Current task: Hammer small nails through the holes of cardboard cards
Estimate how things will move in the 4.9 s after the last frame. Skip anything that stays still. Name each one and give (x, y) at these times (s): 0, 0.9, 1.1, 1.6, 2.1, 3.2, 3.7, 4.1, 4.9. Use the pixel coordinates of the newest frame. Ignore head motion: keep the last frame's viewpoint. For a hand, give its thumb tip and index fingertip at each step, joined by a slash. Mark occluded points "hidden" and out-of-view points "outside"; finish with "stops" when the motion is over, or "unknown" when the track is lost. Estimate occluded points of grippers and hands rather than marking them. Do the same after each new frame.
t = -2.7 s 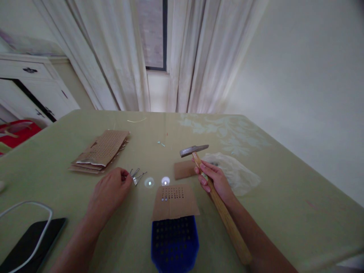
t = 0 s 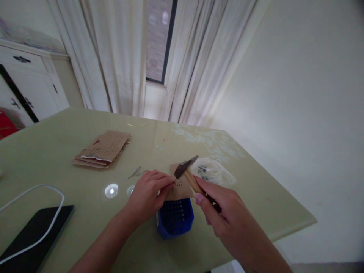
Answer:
wooden-handled hammer: (212, 202) (209, 204) (206, 206) (210, 206) (215, 193) (213, 194) (211, 201) (203, 200) (209, 186)
left hand: (170, 184)/(176, 185) (170, 185)/(175, 187) (170, 185)/(174, 188) (171, 186)/(175, 188) (175, 194)/(175, 172) (174, 199)/(174, 176) (175, 198)/(174, 175) (176, 198)/(177, 176) (131, 172)/(129, 174)
right hand: (193, 193)/(184, 183) (195, 196)/(186, 179) (194, 199)/(184, 183) (195, 197)/(184, 182) (198, 165)/(195, 170) (201, 181)/(196, 190) (195, 195)/(186, 180) (189, 195)/(179, 183) (198, 164)/(194, 162)

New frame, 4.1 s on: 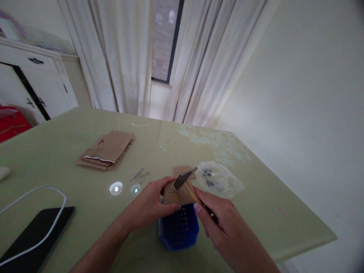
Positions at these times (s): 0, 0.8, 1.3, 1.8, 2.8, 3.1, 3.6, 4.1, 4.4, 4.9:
wooden-handled hammer: (209, 212) (214, 192) (213, 194) (213, 195) (212, 194) (212, 195) (212, 195) (212, 195) (211, 195) (224, 208)
small steel nail: hidden hidden (136, 176) (179, 187) (181, 187) stops
left hand: (178, 205)/(181, 181) (134, 174)/(132, 176) (132, 174)/(131, 178) (173, 186)/(173, 188) (175, 187)/(177, 188) (175, 187)/(176, 188) (176, 187)/(176, 189) (176, 186)/(177, 188) (176, 187)/(177, 189) (178, 188)/(181, 189)
right hand: (193, 205)/(183, 190) (203, 168)/(198, 166) (202, 168)/(199, 168) (202, 168)/(197, 166) (202, 169)/(197, 168) (201, 168)/(196, 168) (201, 169)/(197, 168) (200, 169)/(196, 169) (200, 169)/(196, 169) (209, 194)/(201, 199)

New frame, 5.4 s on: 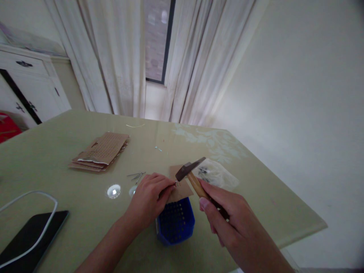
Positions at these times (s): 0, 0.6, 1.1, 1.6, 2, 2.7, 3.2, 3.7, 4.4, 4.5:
wooden-handled hammer: (216, 207) (212, 207) (214, 206) (204, 208) (201, 206) (206, 187) (203, 188) (201, 188) (197, 197) (197, 197)
small steel nail: hidden hidden hidden hidden hidden hidden (132, 177) (164, 180) (157, 188) (156, 187)
left hand: (172, 186)/(175, 187) (172, 185)/(176, 188) (174, 192)/(176, 187) (175, 194)/(175, 184) (176, 194)/(176, 181) (154, 173)/(154, 172) (128, 174)/(128, 179) (162, 177)/(161, 180) (157, 189)/(159, 192) (157, 187)/(159, 190)
right hand: (198, 198)/(188, 183) (195, 198)/(185, 185) (199, 196)/(189, 179) (190, 202)/(181, 185) (187, 200)/(177, 183) (193, 164)/(188, 164) (192, 168)/(186, 170) (191, 170)/(184, 173) (184, 180)/(177, 175) (182, 182)/(177, 174)

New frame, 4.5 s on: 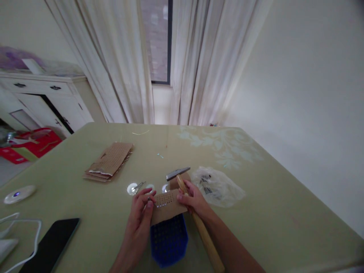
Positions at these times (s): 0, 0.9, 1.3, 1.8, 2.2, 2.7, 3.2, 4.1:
wooden-handled hammer: (193, 212) (189, 211) (190, 212) (189, 212) (189, 212) (190, 212) (190, 212) (201, 217)
small steel nail: (151, 200) (160, 202) (168, 200) (168, 200) stops
left hand: (150, 202)/(155, 203) (158, 201)/(162, 202) (166, 201)/(170, 202) (166, 201)/(170, 202) (166, 201)/(171, 202) (166, 201)/(171, 202) (166, 203)/(172, 202) (167, 202)/(174, 198)
right hand: (176, 196)/(176, 185) (176, 200)/(177, 180) (175, 201)/(176, 181) (175, 200)/(176, 180) (175, 200)/(176, 180) (175, 200)/(176, 181) (175, 196)/(174, 181) (189, 212)/(181, 189)

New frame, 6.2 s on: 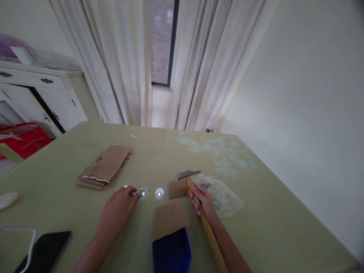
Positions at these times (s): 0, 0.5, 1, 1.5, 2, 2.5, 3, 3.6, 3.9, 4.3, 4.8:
wooden-handled hammer: (203, 218) (200, 219) (199, 219) (198, 219) (198, 219) (198, 220) (212, 231) (201, 240) (200, 242) (194, 247) (210, 230)
small steel nail: (136, 195) (141, 197) (172, 209) (173, 211) (173, 211) (173, 212) (174, 212) (174, 214) (174, 215) stops
left hand: (139, 193)/(137, 195) (144, 196)/(143, 199) (168, 206)/(171, 209) (169, 208)/(172, 211) (170, 208)/(173, 212) (170, 208)/(174, 213) (171, 211)/(176, 215) (172, 214)/(178, 216) (172, 215)/(178, 218) (177, 223)/(180, 208) (176, 220)/(177, 204)
right hand: (191, 186)/(188, 189) (190, 188)/(186, 190) (189, 188)/(186, 191) (187, 190)/(184, 192) (187, 190)/(184, 191) (186, 190)/(184, 191) (199, 223)/(189, 220) (191, 238)/(179, 209) (190, 240)/(179, 210) (187, 243)/(175, 213) (197, 207)/(189, 202)

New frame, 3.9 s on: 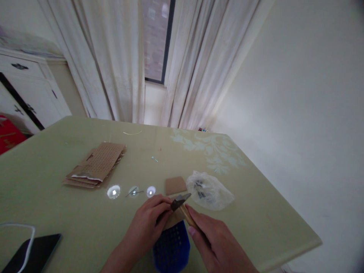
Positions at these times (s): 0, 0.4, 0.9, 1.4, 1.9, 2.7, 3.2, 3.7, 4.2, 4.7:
wooden-handled hammer: (199, 232) (193, 237) (207, 221) (201, 211) stops
small steel nail: hidden hidden hidden (134, 192) (133, 190) (171, 207) (173, 207) stops
left hand: (170, 210)/(176, 212) (175, 217)/(178, 203) (174, 215)/(175, 200) (130, 190)/(131, 193) (129, 188)/(130, 190) (168, 203)/(170, 204) (170, 203)/(172, 207) stops
right hand: (190, 231)/(179, 205) (186, 234)/(175, 208) (195, 201)/(187, 196) (191, 184)/(186, 183) (190, 184)/(184, 182) stops

